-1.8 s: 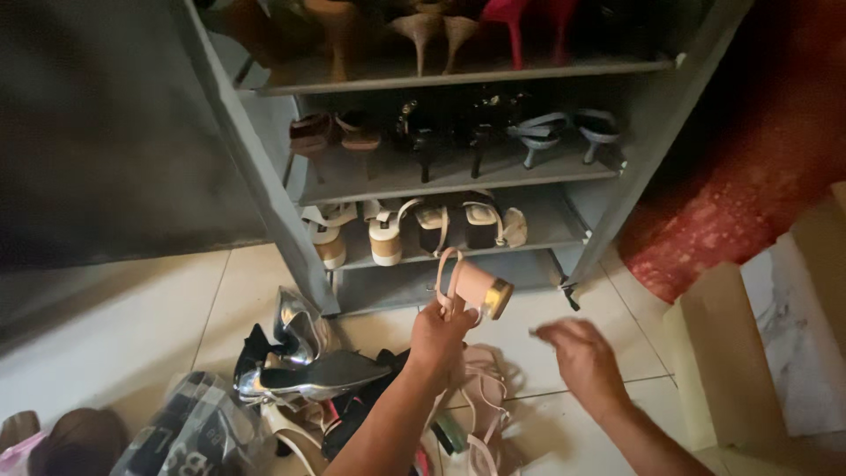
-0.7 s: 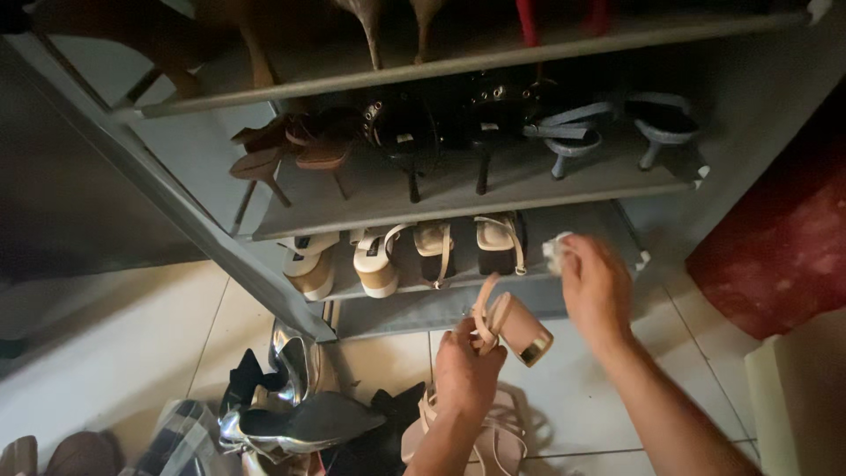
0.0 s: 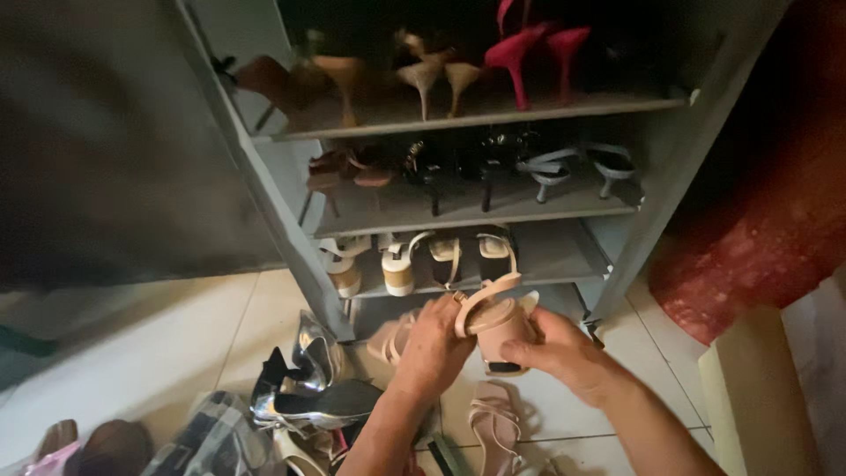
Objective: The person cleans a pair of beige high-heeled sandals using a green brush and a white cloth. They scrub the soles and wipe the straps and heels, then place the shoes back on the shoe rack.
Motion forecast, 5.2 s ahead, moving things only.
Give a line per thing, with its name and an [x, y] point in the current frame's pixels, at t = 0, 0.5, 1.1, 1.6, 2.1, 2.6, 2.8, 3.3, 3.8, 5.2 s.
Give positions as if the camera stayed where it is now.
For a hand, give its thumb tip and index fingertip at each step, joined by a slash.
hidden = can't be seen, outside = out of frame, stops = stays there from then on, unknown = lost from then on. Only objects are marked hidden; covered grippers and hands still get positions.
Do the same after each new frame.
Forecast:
beige high-heeled strappy sandal: [469, 331] [463, 331] [467, 324] [444, 362] [474, 357] [467, 361] [470, 366] [456, 369] [484, 385] [491, 400]
white cloth: [529, 307] [552, 320] [543, 370] [521, 318] [456, 360] [441, 367] [444, 369] [433, 378] [463, 377] [527, 319]
left hand: [471, 335]/[475, 307] [452, 365]/[403, 345] [392, 319]/[451, 287] [382, 330]/[461, 344] [419, 349]/[481, 342] [408, 353]/[480, 340] [414, 355]/[490, 343] [407, 362]/[468, 348] [436, 367]/[488, 371] [439, 369]/[514, 398]
right hand: [510, 347]/[497, 320] [517, 330]/[513, 318] [499, 376]/[518, 321] [569, 342]/[550, 297] [482, 401]/[453, 361] [475, 422]/[461, 380] [477, 421]/[461, 369] [461, 420]/[448, 382] [489, 399]/[484, 391] [565, 326]/[553, 316]

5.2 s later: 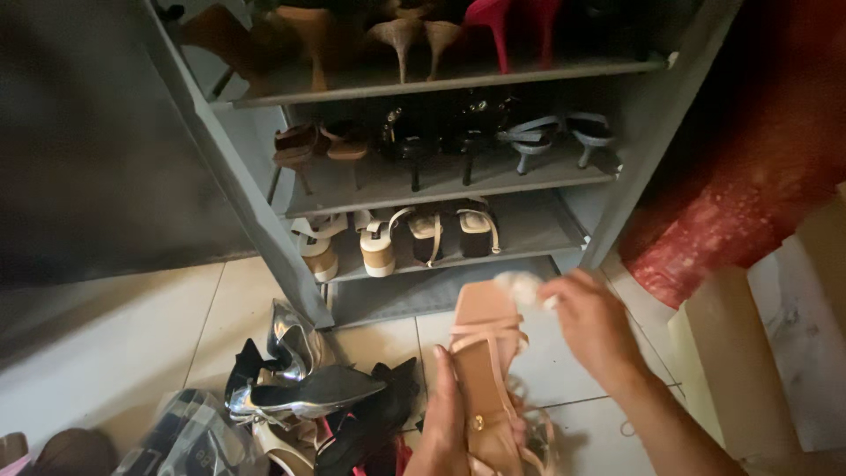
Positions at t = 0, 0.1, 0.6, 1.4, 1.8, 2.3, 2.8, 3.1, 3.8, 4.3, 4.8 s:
beige high-heeled strappy sandal: [486, 377] [485, 375] [482, 375] [466, 370] [446, 363] [441, 341] [420, 354] [426, 352] [420, 349] [401, 348] [420, 342]
white cloth: [524, 291] [541, 279] [485, 342] [449, 363] [478, 362] [447, 368] [454, 393] [434, 390] [420, 397] [450, 393] [494, 413]
left hand: [436, 349]/[509, 375] [430, 350]/[504, 370] [433, 345]/[495, 365] [419, 334]/[472, 338] [388, 332]/[439, 325] [392, 324]/[441, 312] [357, 339]/[406, 315] [373, 343]/[420, 320] [371, 348]/[416, 322] [342, 355]/[382, 317] [360, 344]/[403, 309]
right hand: [557, 303]/[545, 293] [563, 300]/[553, 286] [517, 397]/[491, 346] [479, 401]/[460, 376] [504, 389]/[483, 365] [477, 397]/[456, 368] [487, 433]/[473, 431] [472, 408]/[456, 388] [478, 410]/[457, 382] [499, 389]/[480, 365] [499, 381]/[503, 371]

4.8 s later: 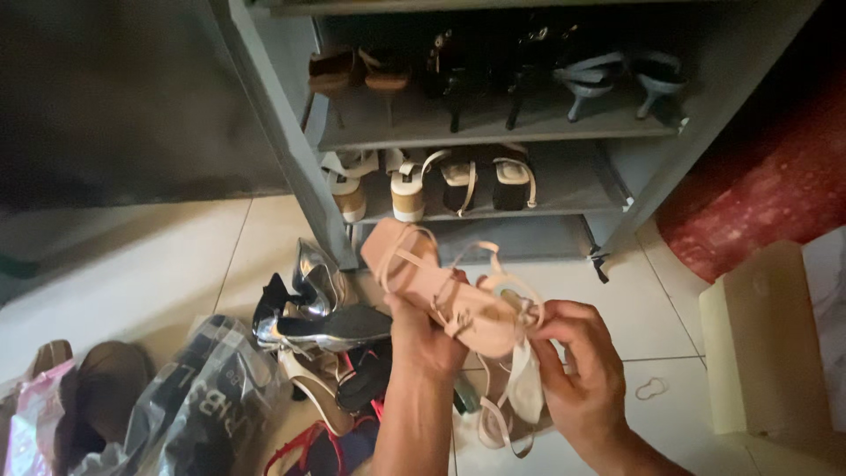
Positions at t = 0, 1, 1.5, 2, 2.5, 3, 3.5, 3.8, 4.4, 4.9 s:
beige high-heeled strappy sandal: [447, 294] [510, 328] [525, 339] [531, 349] [537, 349] [533, 338] [537, 336] [531, 332] [533, 340] [526, 331]
white cloth: [524, 370] [523, 323] [552, 299] [565, 277] [553, 290] [555, 258] [569, 286] [636, 274] [548, 249] [580, 251]
left hand: [386, 289]/[431, 259] [501, 307]/[522, 320] [524, 330]/[541, 328] [525, 331]/[524, 319] [528, 323]/[512, 321] [518, 314]/[496, 298] [531, 317]/[515, 315] [511, 317]/[484, 300] [538, 327]/[531, 304] [539, 343]/[524, 302]
right hand: [531, 339]/[539, 330] [544, 335]/[538, 313] [578, 294]/[571, 271] [610, 286]/[583, 262] [572, 300]/[563, 268] [608, 277]/[605, 238] [574, 271]/[575, 263] [634, 275]/[641, 245] [590, 270]/[575, 244] [607, 273]/[585, 255]

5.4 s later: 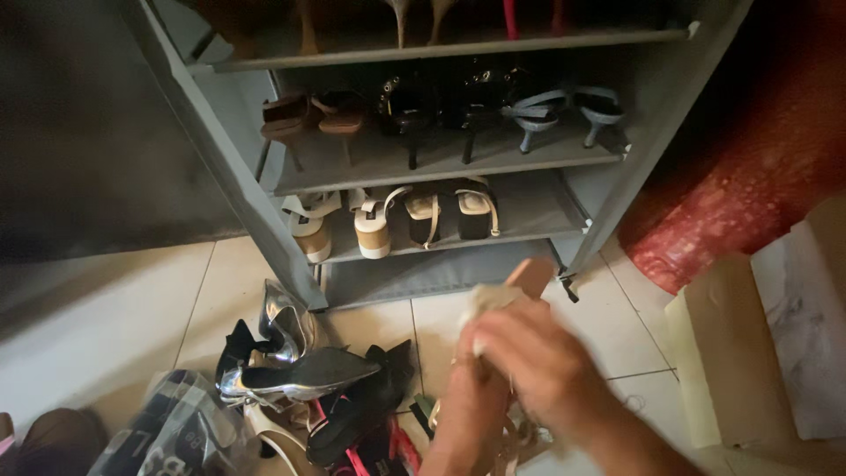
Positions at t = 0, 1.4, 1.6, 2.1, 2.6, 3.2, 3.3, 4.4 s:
beige high-heeled strappy sandal: [502, 350] [488, 353] [485, 351] [468, 340] [477, 344] [436, 333] stops
white cloth: [489, 307] [536, 294] [521, 295] [468, 390] [471, 318] [512, 395] [515, 387] [454, 373]
left hand: [496, 350]/[504, 327] [486, 350]/[485, 327] [427, 313]/[499, 316] [385, 311]/[468, 291] [395, 312]/[474, 293] [363, 314]/[427, 286] stops
right hand: [510, 348]/[488, 324] [569, 305]/[551, 291] [561, 312]/[539, 297] [502, 381]/[483, 381] [505, 344]/[482, 321] [549, 374]/[532, 377] [559, 365]/[540, 364] [486, 409]/[464, 378]

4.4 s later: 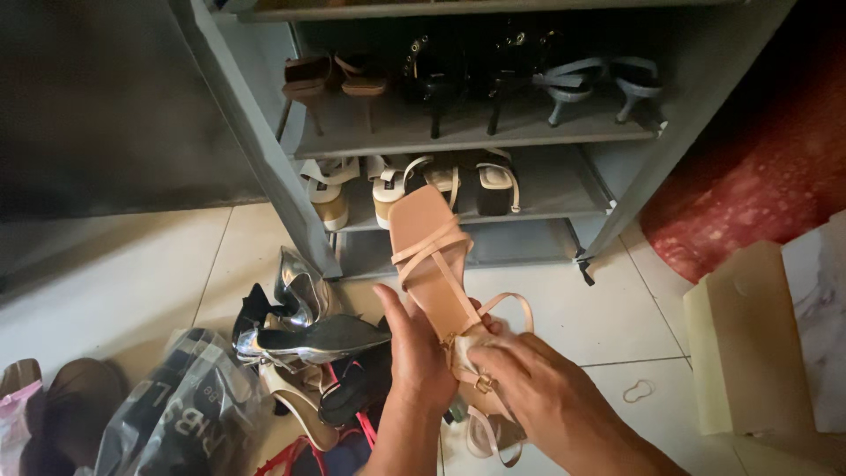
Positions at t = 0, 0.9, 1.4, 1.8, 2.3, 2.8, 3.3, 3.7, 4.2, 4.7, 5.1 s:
beige high-heeled strappy sandal: [449, 307] [434, 311] [453, 313] [494, 321] [500, 327] [500, 323] [521, 321] [523, 324] [489, 320] [458, 319] [436, 315]
white cloth: [468, 352] [484, 363] [472, 362] [502, 306] [494, 325] [516, 315] [515, 275] [522, 263] [474, 304] [468, 347] [466, 356]
left hand: [373, 289]/[448, 264] [366, 296]/[436, 279] [396, 301]/[458, 284] [446, 311]/[512, 302] [454, 319]/[515, 318] [456, 320]/[516, 311] [466, 318]/[520, 310] [479, 314]/[507, 308] [437, 307]/[501, 300] [403, 293]/[464, 281] [386, 299]/[432, 282]
right hand: [499, 389]/[478, 356] [493, 397]/[470, 369] [497, 391]/[480, 343] [517, 336]/[516, 303] [520, 354]/[518, 334] [496, 365]/[497, 305] [497, 352]/[506, 289] [494, 333]/[517, 278] [481, 359]/[480, 311] [475, 405]/[473, 370] [481, 406]/[477, 379]

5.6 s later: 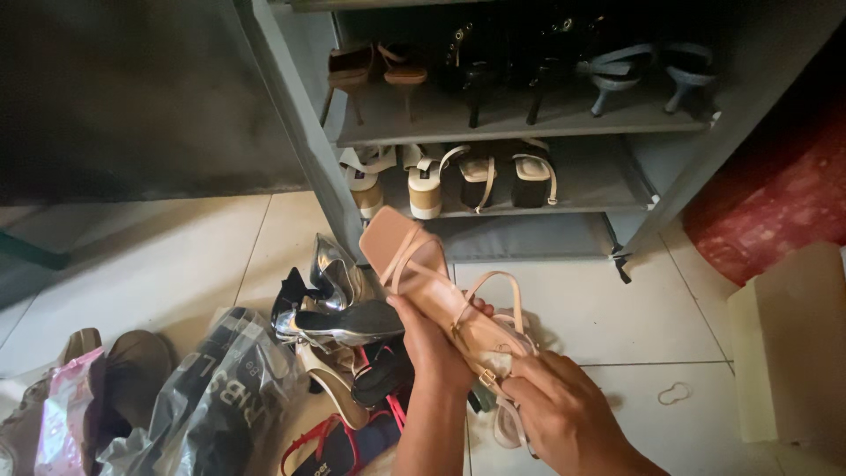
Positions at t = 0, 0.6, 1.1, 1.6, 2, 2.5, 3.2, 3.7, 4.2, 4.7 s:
beige high-heeled strappy sandal: [452, 311] [441, 311] [445, 324] [434, 324] [449, 334] [467, 339] [501, 356] [504, 381] [500, 391] [499, 384]
white cloth: [497, 364] [509, 372] [518, 333] [511, 331] [552, 352] [574, 400] [536, 381] [545, 353] [519, 355] [510, 350]
left hand: [388, 301]/[450, 286] [389, 303]/[445, 280] [385, 292]/[448, 264] [372, 302]/[423, 267] [387, 288]/[444, 278] [487, 307]/[495, 305] [490, 301]/[517, 333] [526, 344]/[539, 339] [490, 337]/[546, 336] [491, 338]/[529, 331]
right hand: [524, 398]/[509, 386] [543, 374]/[536, 383] [539, 371]/[519, 352] [538, 376]/[532, 347] [543, 384]/[524, 350] [549, 369]/[529, 365] [533, 394]/[533, 388] [555, 323]/[544, 317] [531, 366]/[518, 346] [534, 379]/[509, 370]

